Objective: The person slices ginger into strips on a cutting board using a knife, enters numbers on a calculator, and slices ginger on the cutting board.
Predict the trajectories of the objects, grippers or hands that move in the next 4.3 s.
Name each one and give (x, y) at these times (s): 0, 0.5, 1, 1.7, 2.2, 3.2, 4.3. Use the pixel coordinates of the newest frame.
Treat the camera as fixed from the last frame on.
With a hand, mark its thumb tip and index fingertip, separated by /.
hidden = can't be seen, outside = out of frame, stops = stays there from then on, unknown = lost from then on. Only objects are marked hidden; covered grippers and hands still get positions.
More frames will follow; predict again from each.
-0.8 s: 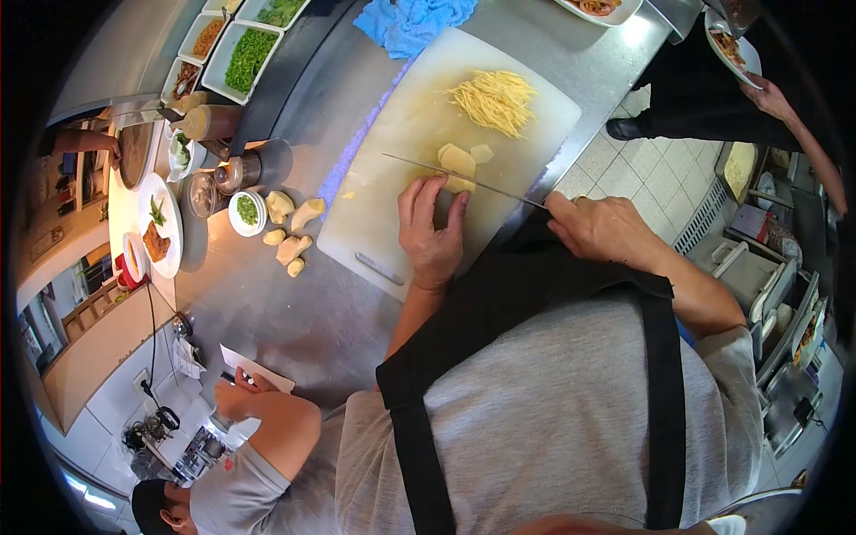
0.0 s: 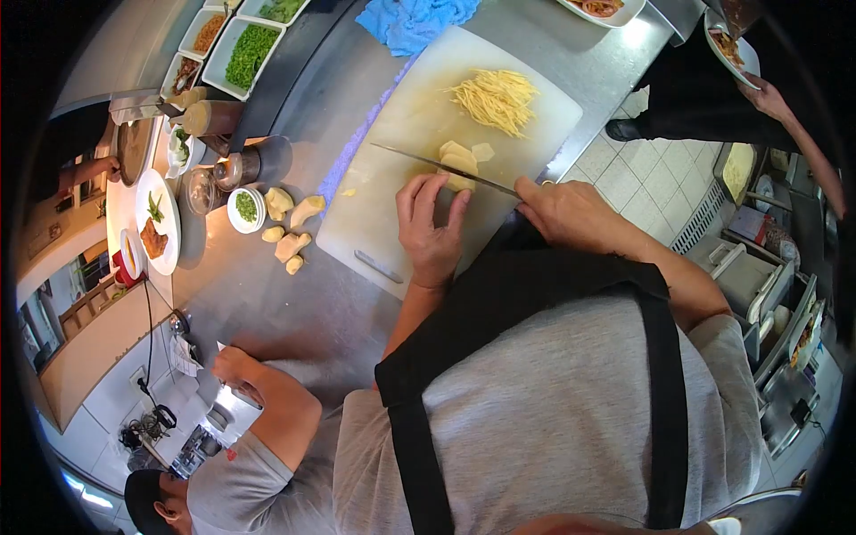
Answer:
kitchen knife: (463, 174) (479, 181) (465, 174) stops
right hand: (525, 208)/(533, 195) (558, 225)/(565, 208) (527, 209)/(534, 195) (542, 219)/(552, 202) (530, 208)/(537, 193) (540, 220)/(549, 202) (530, 215)/(537, 200)

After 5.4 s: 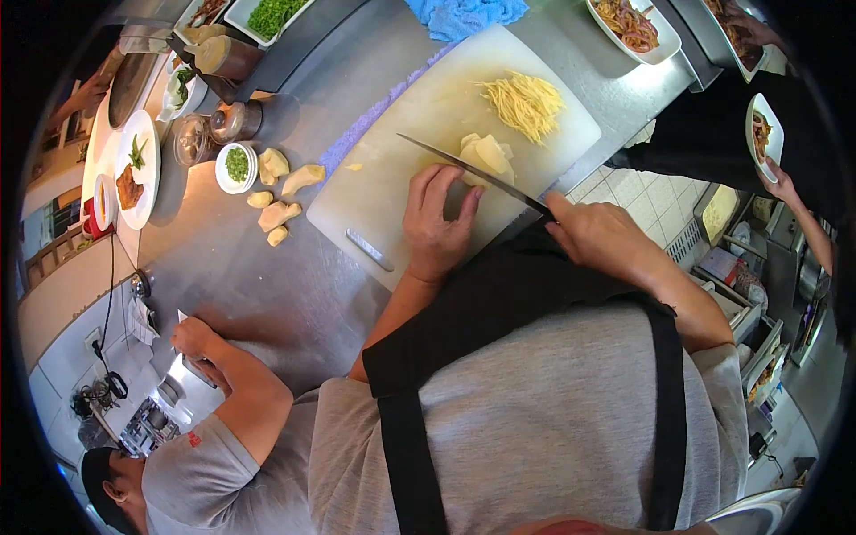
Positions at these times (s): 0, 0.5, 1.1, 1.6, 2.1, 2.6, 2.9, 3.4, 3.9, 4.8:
right hand: (552, 229)/(561, 214) (552, 231)/(562, 216) (536, 222)/(545, 207) (550, 229)/(560, 214) (562, 237)/(574, 222) (540, 227)/(549, 212) (529, 220)/(538, 207) (558, 236)/(571, 222) (547, 234)/(558, 219) (555, 239)/(565, 225)

